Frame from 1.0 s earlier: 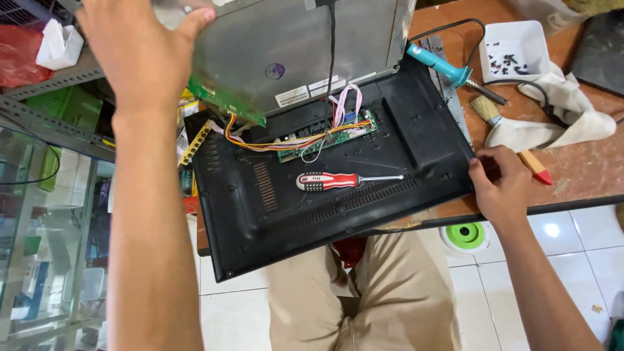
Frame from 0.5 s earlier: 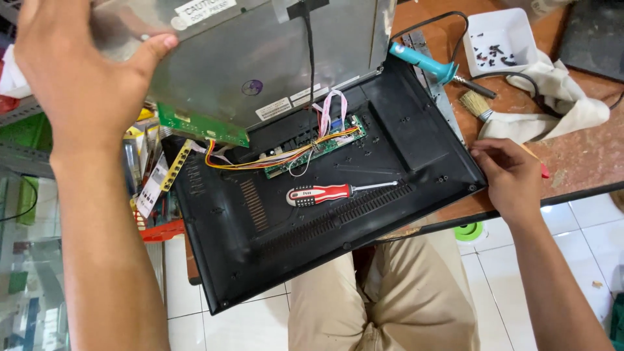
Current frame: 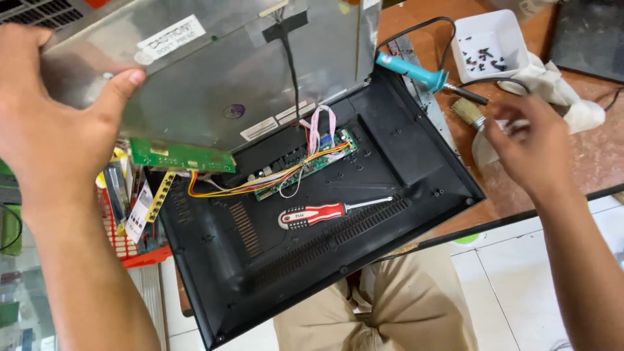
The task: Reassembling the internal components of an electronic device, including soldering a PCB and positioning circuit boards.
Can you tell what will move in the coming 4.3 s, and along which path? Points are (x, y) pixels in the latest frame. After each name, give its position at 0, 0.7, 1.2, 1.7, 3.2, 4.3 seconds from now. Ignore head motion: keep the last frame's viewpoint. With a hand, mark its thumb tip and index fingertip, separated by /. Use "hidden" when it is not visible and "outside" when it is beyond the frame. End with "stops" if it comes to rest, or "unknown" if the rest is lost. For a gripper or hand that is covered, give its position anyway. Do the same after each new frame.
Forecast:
teal soldering iron: (425, 77) (511, 53) (602, 95) (583, 116) (608, 112) (595, 101)
wooden-handled paintbrush with red tip: (483, 127) (483, 127) (483, 127) (483, 127) (483, 127) (506, 146)
right hand: (493, 123)/(493, 108) (501, 82)/(524, 58) (586, 103)/(602, 87) (554, 128)/(571, 88) (529, 107)/(525, 88) (464, 138)/(497, 128)

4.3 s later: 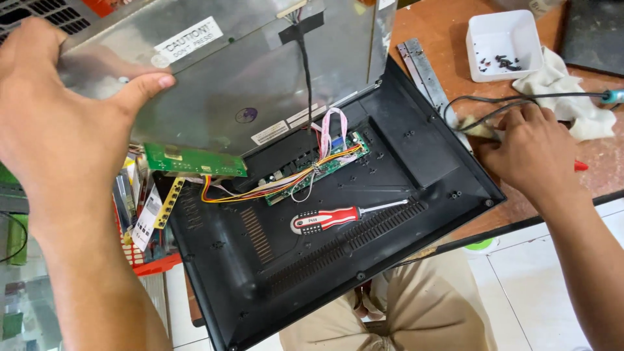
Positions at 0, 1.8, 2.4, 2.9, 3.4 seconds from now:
silver metal-backed LCD panel: (239, 68) (229, 74) (206, 83) (211, 84) (211, 89)
wooden-handled paintbrush with red tip: (527, 144) (374, 210) (310, 160) (306, 163) (299, 199)
left hand: (170, 77)/(76, 78) (199, 60)/(91, 57) (173, 64)/(109, 50) (172, 68)/(111, 68) (175, 61)/(118, 79)
right hand: (477, 139)/(510, 128) (391, 222)/(360, 187) (298, 167)/(304, 156) (328, 183)/(320, 179) (312, 216)/(303, 207)

